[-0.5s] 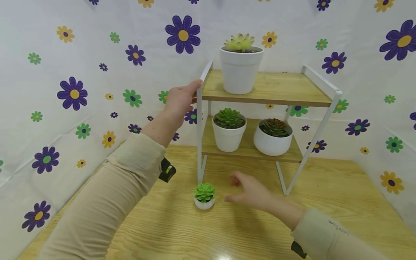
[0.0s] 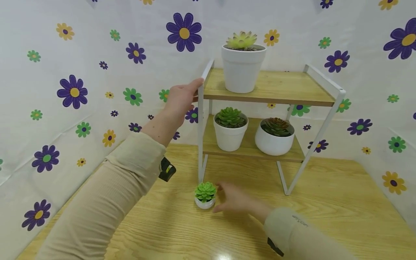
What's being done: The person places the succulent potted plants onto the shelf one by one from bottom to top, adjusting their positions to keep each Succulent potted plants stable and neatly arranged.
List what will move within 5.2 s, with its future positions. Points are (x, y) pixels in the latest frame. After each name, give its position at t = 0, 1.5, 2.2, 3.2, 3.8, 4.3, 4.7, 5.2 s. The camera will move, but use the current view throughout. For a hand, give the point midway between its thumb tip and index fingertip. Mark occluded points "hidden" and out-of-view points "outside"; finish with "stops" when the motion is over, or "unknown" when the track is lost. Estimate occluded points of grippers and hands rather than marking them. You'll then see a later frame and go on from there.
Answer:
small bright green succulent in round white pot: (205, 196) (222, 195) (245, 192) (264, 189) (281, 170) (295, 147) (304, 130) (313, 108)
right hand: (206, 192) (214, 193) (235, 190) (253, 187) (267, 169) (281, 148) (290, 133) (297, 113)

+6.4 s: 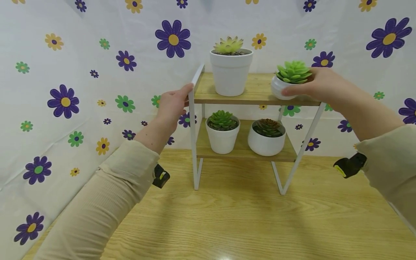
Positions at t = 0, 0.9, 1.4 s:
small bright green succulent in round white pot: (290, 81) (283, 80) (281, 78)

